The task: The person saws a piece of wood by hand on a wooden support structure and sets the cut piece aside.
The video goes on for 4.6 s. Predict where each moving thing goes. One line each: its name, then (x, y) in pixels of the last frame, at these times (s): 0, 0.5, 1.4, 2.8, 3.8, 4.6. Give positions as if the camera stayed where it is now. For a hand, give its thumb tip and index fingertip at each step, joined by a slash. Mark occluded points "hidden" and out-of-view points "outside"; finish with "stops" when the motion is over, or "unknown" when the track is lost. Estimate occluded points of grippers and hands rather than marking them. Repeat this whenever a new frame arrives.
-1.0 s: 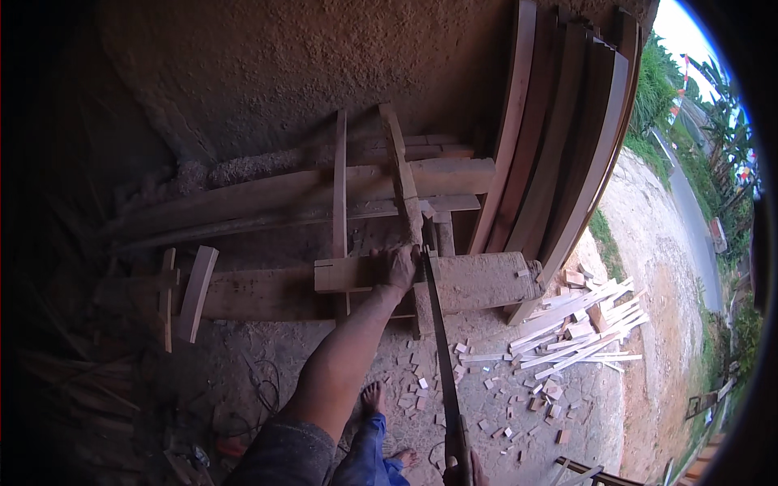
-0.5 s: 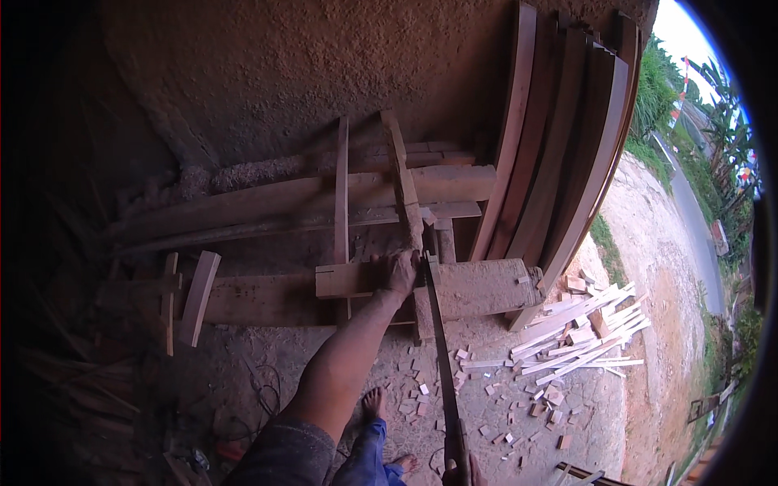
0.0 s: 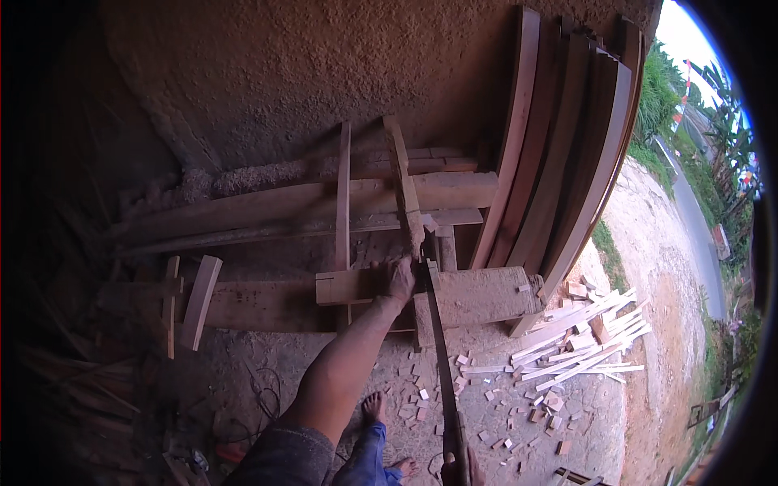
hand saw: (446, 377) (442, 370) (441, 373) (454, 344) (463, 425) (498, 381)
left hand: (413, 263)/(408, 264) (407, 263)/(406, 264) (400, 264)/(403, 264) (404, 258)/(396, 261) (391, 266)/(389, 264) (390, 267)/(386, 253)
right hand: (442, 448)/(457, 430) (438, 438)/(460, 417) (446, 462)/(458, 446) (454, 425)/(478, 406) (444, 439)/(464, 412) (487, 443)/(503, 425)

